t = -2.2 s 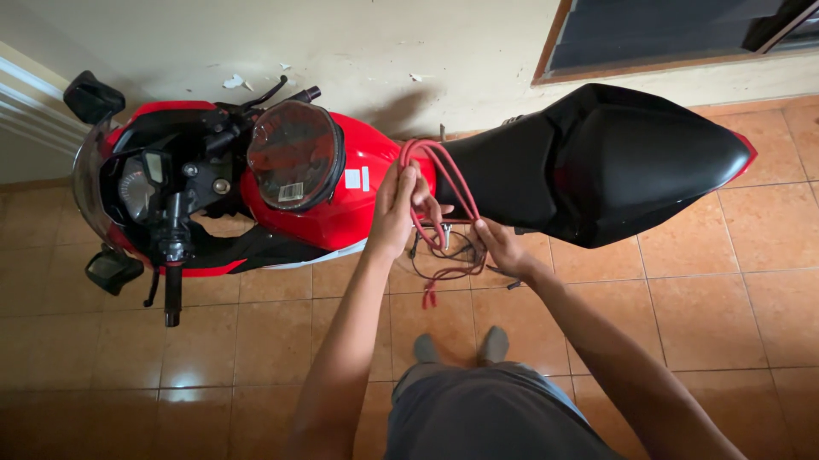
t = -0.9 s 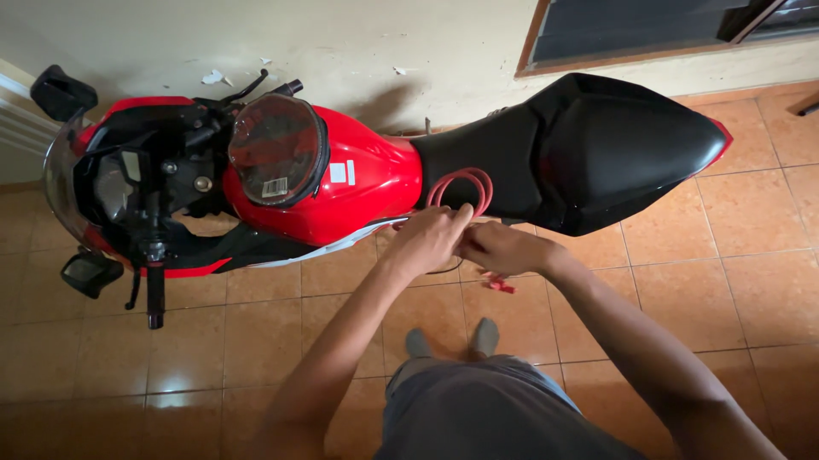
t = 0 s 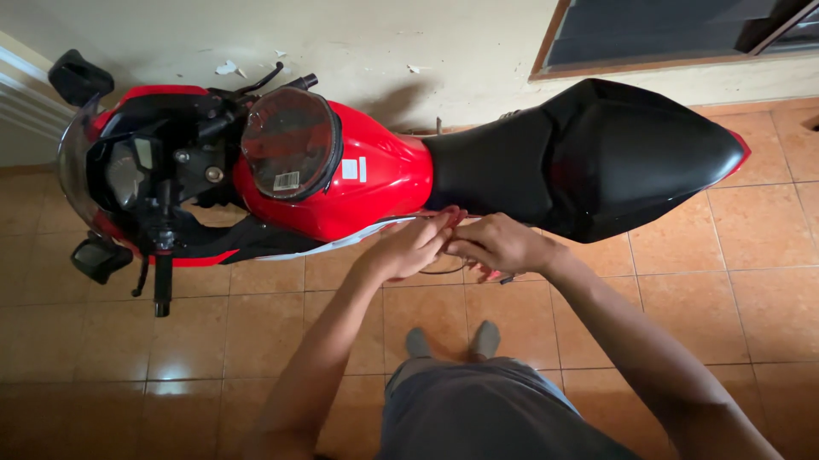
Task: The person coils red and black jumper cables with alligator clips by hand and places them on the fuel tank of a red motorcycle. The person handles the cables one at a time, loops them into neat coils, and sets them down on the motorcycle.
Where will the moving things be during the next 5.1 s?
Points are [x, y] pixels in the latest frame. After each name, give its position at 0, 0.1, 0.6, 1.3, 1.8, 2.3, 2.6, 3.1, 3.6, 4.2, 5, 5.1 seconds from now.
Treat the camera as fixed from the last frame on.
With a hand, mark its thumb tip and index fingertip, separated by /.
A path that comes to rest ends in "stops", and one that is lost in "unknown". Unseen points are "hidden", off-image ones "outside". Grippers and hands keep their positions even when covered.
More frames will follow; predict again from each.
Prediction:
red jumper cable: [452, 230] [449, 230] [439, 245] [448, 257] [445, 231] [423, 204] [410, 203] [410, 213] [446, 228] [446, 252] [445, 239] [446, 235]
left hand: [450, 225]/[453, 229] [446, 223]/[455, 230] [426, 234]/[437, 246] [452, 232]/[450, 250] [402, 202]/[408, 216] [373, 160]/[383, 164] [337, 156]/[351, 168] [384, 168]/[392, 175] [460, 233]/[449, 228] [459, 232]/[447, 251] [424, 214]/[418, 232] [417, 207]/[410, 229]
right hand: [445, 251]/[459, 257] [447, 245]/[459, 251] [469, 233]/[456, 229] [465, 237]/[462, 233] [486, 195]/[479, 215] [455, 232]/[456, 212] [453, 234]/[447, 215] [455, 237]/[448, 225] [445, 260]/[452, 233] [463, 251]/[464, 227] [488, 276]/[460, 210] [479, 274]/[454, 225]

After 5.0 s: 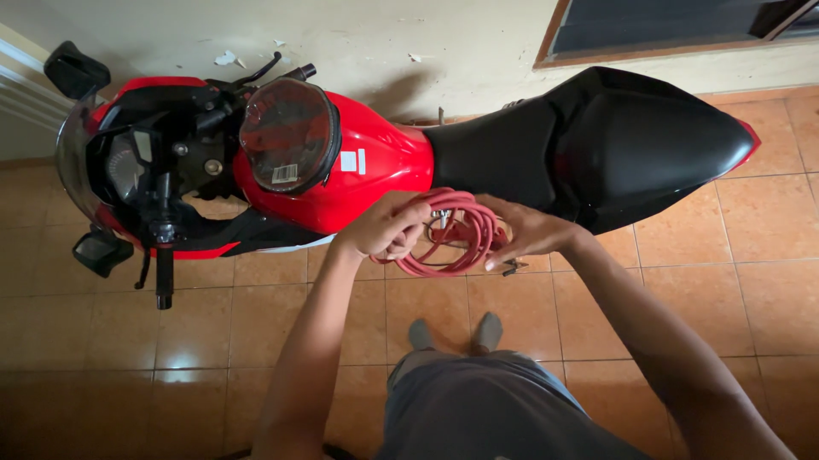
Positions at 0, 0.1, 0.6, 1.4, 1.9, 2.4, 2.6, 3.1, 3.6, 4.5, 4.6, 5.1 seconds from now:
red jumper cable: [448, 233] [449, 229] [445, 217] [452, 215] [458, 207] [468, 209] [470, 202] [478, 212] [464, 208] [383, 164] [375, 161] [360, 139]
left hand: [426, 207]/[420, 225] [419, 201]/[412, 223] [396, 187]/[400, 209] [409, 187]/[421, 202] [436, 196]/[429, 198] [454, 202]/[439, 198] [459, 205]/[436, 194] [473, 213]/[459, 202] [449, 213]/[437, 202] [359, 168]/[354, 177] [351, 166]/[345, 173] [334, 138]/[324, 137]
right hand: [491, 271]/[463, 204] [481, 269]/[457, 219] [468, 230]/[470, 225] [458, 223]/[463, 214] [461, 212]/[473, 205] [469, 204]/[483, 191] [473, 206]/[487, 190] [490, 209]/[481, 202] [477, 218]/[457, 209] [396, 179]/[378, 181] [390, 178]/[371, 179] [371, 169]/[368, 169]

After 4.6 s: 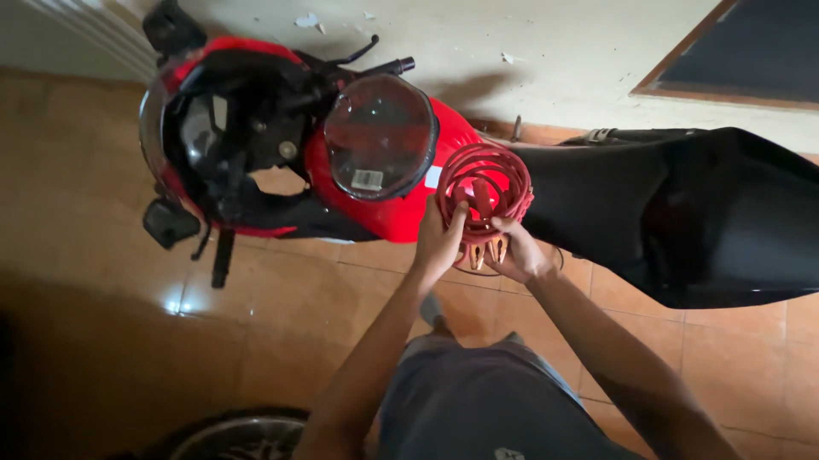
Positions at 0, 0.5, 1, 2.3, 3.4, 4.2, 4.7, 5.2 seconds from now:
red jumper cable: [484, 198] [471, 169] [476, 117] [480, 94] [480, 110] [451, 150] [423, 170] [377, 164]
round clear zippered cable bag: [380, 137] [380, 137] [380, 137] [380, 137] [378, 157] [377, 147] [369, 131] [380, 130]
left hand: [463, 203]/[451, 205] [451, 170]/[436, 162] [461, 126]/[445, 128] [440, 122]/[447, 141] [412, 215]/[386, 164] [362, 198]/[362, 183] [346, 141]/[344, 134] [348, 121]/[355, 116]
right hand: [494, 217]/[469, 211] [471, 200]/[465, 196] [475, 124]/[464, 137] [474, 101]/[483, 126] [485, 129]/[473, 135] [451, 176]/[449, 181] [419, 193]/[421, 196] [378, 164]/[378, 174]

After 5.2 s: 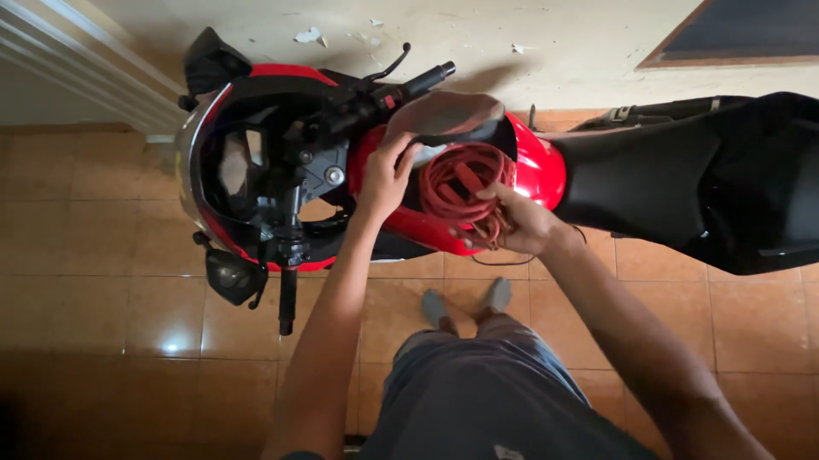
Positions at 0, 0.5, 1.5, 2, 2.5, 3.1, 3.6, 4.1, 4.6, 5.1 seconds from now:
red jumper cable: [466, 189] [458, 162] [443, 145] [437, 145] [441, 148] [433, 150] [431, 150] [437, 138] [427, 144] [435, 127]
round clear zippered cable bag: [444, 147] [451, 137] [453, 137] [449, 128] [452, 137] [446, 141] [444, 142] [442, 140] [434, 149] [447, 136]
left hand: [422, 144]/[427, 138] [412, 128]/[418, 124] [408, 101]/[408, 95] [393, 101]/[392, 100] [401, 104]/[403, 105] [396, 113]/[403, 105] [393, 113]/[401, 107] [461, 173]/[457, 154] [404, 187]/[367, 189] [389, 147]/[365, 127]
right hand: [473, 191]/[463, 199] [461, 143]/[450, 159] [440, 131]/[436, 144] [438, 121]/[439, 135] [444, 131]/[443, 142] [431, 150]/[453, 166] [434, 151]/[465, 143] [517, 95]/[497, 124] [471, 149]/[486, 131] [475, 159]/[481, 156]

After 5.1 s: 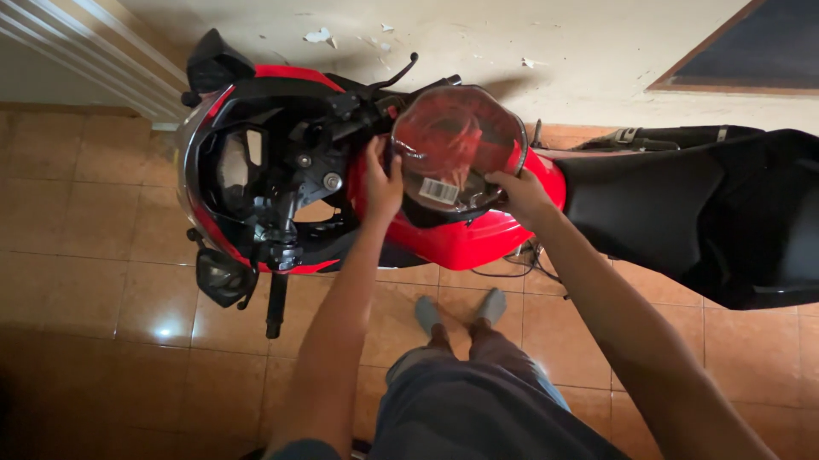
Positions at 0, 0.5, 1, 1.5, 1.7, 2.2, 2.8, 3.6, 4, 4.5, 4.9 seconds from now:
red jumper cable: [445, 141] [444, 138] [444, 137] [449, 159] stops
black jumper cable: [518, 266] [518, 266] [518, 266] [518, 266] [518, 266] [518, 266] [518, 266] [518, 266] [518, 266] [538, 273] [535, 276]
round clear zippered cable bag: [457, 151] [456, 151] [456, 150] [449, 168] stops
left hand: [399, 158]/[376, 137] [423, 183]/[382, 166] [420, 188]/[379, 169] [471, 242]/[475, 228] [516, 284]/[527, 274] [595, 364]/[613, 361] [575, 332]/[587, 328] [569, 323]/[585, 312] [592, 321]/[605, 311] [595, 327]/[593, 304] [580, 314]/[588, 299]
right hand: [483, 176]/[490, 173] [483, 176]/[489, 176] [491, 176]/[504, 179] [561, 232]/[568, 219] [596, 275]/[603, 258] [651, 372]/[655, 357] [600, 348]/[608, 338] [583, 328]/[595, 320] [603, 326]/[614, 317] [600, 320]/[606, 310] [602, 316]/[605, 312]

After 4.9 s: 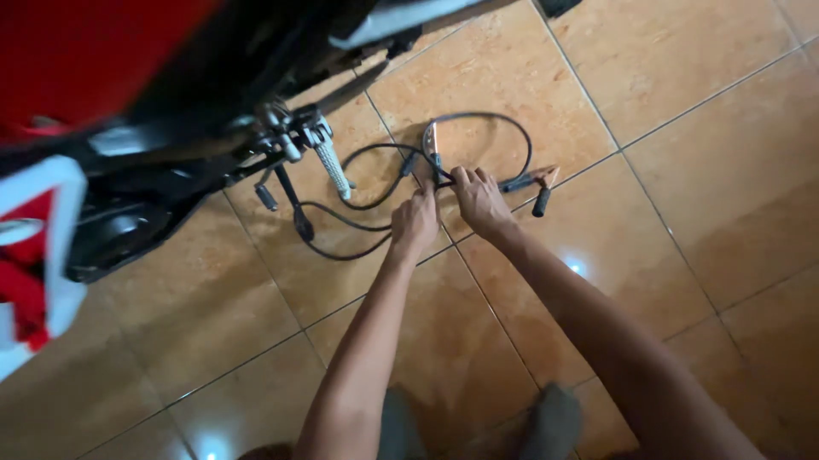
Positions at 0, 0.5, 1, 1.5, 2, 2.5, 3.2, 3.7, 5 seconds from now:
black jumper cable: [429, 181] [450, 205] [465, 198] [461, 185] [460, 188] [425, 125] [438, 150] [436, 137] [427, 149]
left hand: [430, 209]/[428, 182] [441, 220]/[435, 205] [432, 255]/[431, 231] [402, 348]/[403, 325] outside/[370, 433] outside outside unknown
right hand: [451, 189]/[454, 180] [456, 213]/[451, 205] [454, 247]/[450, 237] [440, 349]/[432, 327] outside [450, 355]/[458, 336] [395, 388]/[397, 363] [338, 363]/[416, 309] outside/[119, 456]

